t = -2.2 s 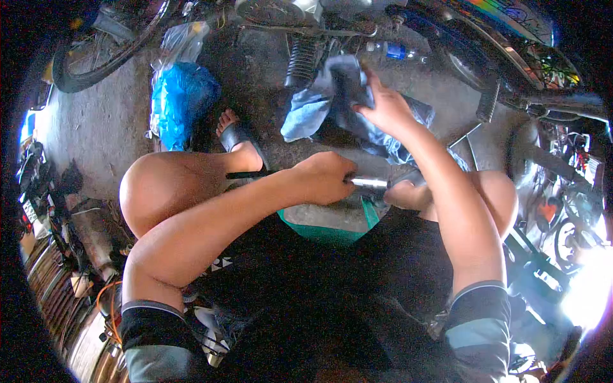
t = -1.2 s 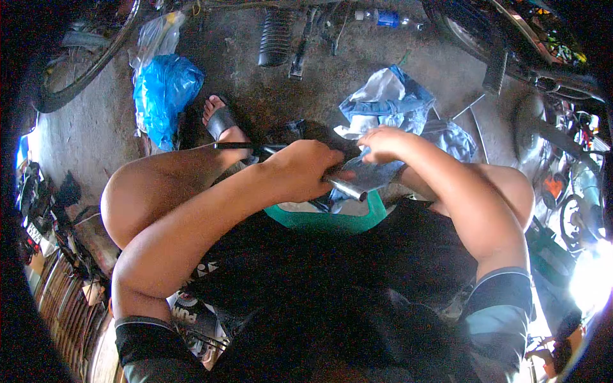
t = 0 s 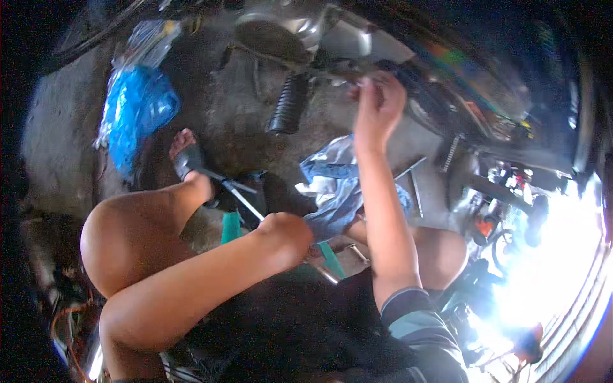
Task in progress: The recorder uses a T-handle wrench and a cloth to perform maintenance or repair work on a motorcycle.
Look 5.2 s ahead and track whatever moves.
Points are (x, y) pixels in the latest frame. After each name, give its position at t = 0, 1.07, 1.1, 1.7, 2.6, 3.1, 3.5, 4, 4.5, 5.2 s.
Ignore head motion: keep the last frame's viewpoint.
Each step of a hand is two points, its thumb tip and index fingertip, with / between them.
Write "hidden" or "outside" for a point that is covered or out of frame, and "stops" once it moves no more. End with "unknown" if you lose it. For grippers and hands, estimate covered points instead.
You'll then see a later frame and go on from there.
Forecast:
T-handle socket wrench with black grip: (271, 224) (283, 208) (280, 209) (286, 206) (301, 190) (299, 203) (294, 208) (295, 208) (299, 207) (325, 155)
left hand: (290, 252)/(292, 247) (312, 243)/(309, 234) (311, 243)/(309, 235) (312, 244)/(311, 234) (333, 238)/(338, 226) (321, 243)/(327, 233) (312, 243)/(315, 234) (312, 242)/(315, 233) (315, 245)/(321, 232) (374, 135)/(353, 152)
right hand: (370, 78)/(373, 75) (384, 36)/(382, 40) (384, 35)/(380, 39) (381, 36)/(381, 42) (396, 40)/(393, 39) (381, 37)/(410, 40) (387, 32)/(399, 39) (385, 32)/(390, 42) (390, 36)/(388, 37) (299, 225)/(298, 201)

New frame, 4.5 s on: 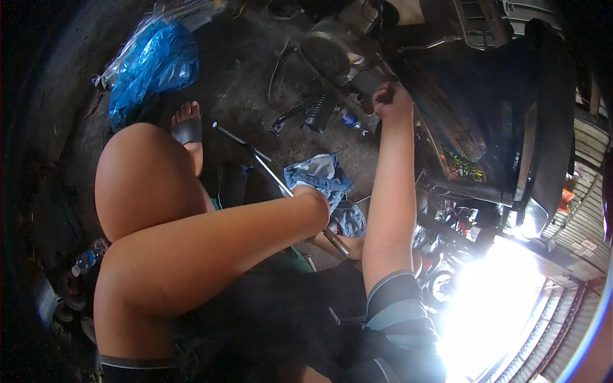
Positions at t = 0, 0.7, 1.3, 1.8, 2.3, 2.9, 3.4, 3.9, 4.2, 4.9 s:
T-handle socket wrench with black grip: (291, 196) (332, 154) (342, 157) (351, 139) (352, 139) (368, 149) (348, 131) (352, 134) (345, 125) (356, 144)
left hand: (303, 231)/(306, 223) (379, 146)/(354, 157) (318, 182)/(299, 184) (326, 204)/(311, 214) (321, 197)/(317, 204) (333, 202)/(345, 199) (309, 179)/(310, 190) (307, 200)/(318, 176) (274, 146)/(282, 155) (354, 170)/(345, 174)
right hand: (392, 82)/(391, 82) (290, 212)/(290, 192) (336, 162)/(325, 163) (340, 152)/(330, 153) (347, 147)/(335, 148) (359, 139)/(348, 138) (338, 137)/(337, 131) (341, 125)/(335, 124) (351, 119)/(339, 118) (367, 133)/(358, 127)

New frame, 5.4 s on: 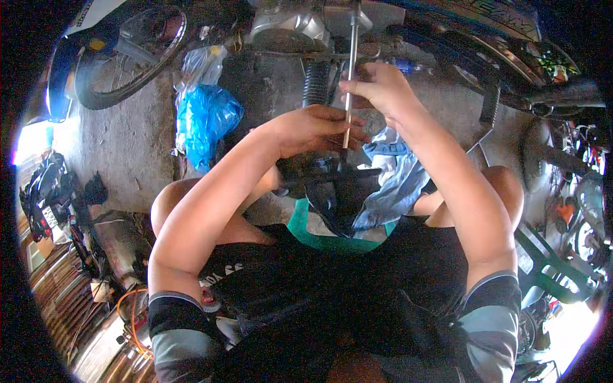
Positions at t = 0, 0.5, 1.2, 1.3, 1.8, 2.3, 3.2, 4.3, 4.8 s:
T-handle socket wrench with black grip: (349, 96) (348, 94) (354, 95) (356, 95) (354, 97) (347, 99) (346, 104) (360, 105) (361, 100)
left hand: (355, 127)/(361, 129) (366, 124)/(362, 125) (365, 108)/(367, 113) (363, 104)/(371, 111) (361, 95)/(367, 99) (363, 106)/(359, 102) (360, 96)/(357, 98) (348, 152)/(343, 163) (388, 191)/(385, 156)
right hand: (346, 84)/(351, 77) (344, 83)/(340, 73) (349, 66)/(343, 65) (350, 66)/(347, 64) (350, 64)/(347, 59) (351, 59)/(344, 55) (340, 72)/(361, 71) (358, 186)/(368, 162) (335, 171)/(339, 149)

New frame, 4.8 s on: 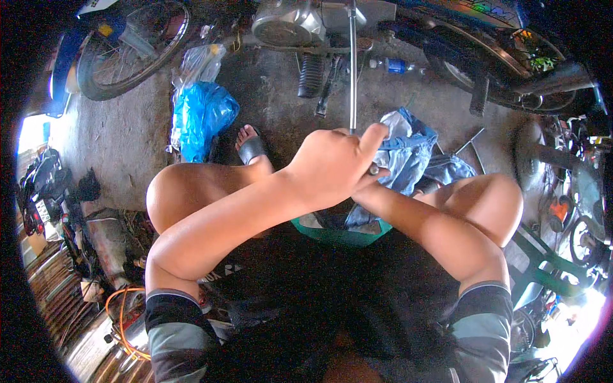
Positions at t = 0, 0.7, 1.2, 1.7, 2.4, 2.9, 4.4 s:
T-handle socket wrench with black grip: (352, 88) (343, 91) (341, 97) (340, 96) (337, 87) (351, 90) (347, 87)
left hand: (380, 171)/(376, 136) (395, 169)/(390, 147) (346, 165)/(334, 125) (351, 165)/(338, 126) (351, 157)/(323, 125) (354, 172)/(345, 159) (345, 152)/(330, 141)
right hand: (328, 160)/(331, 140) (300, 150)/(300, 138) (321, 165)/(314, 145) (382, 156)/(381, 145) (359, 167)/(358, 166) (370, 159)/(376, 165) (365, 133)/(370, 135)

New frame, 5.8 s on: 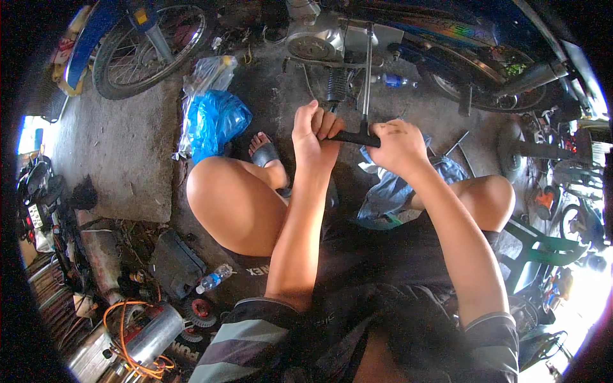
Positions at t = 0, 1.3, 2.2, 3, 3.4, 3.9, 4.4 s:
T-handle socket wrench with black grip: (367, 91) (364, 88) (358, 88) (361, 120) (369, 153) (362, 171) (366, 185)
left hand: (313, 103)/(308, 127) (341, 94)/(319, 109) (353, 93)/(333, 110) (388, 145)/(368, 162) (387, 138)/(376, 145) (361, 177)/(343, 172) (358, 186)/(355, 182)
right hand: (371, 147)/(376, 133) (345, 146)/(354, 141) (334, 134)/(337, 138) (343, 180)/(343, 173) (376, 183)/(382, 178) (363, 194)/(370, 179) (367, 202)/(373, 191)

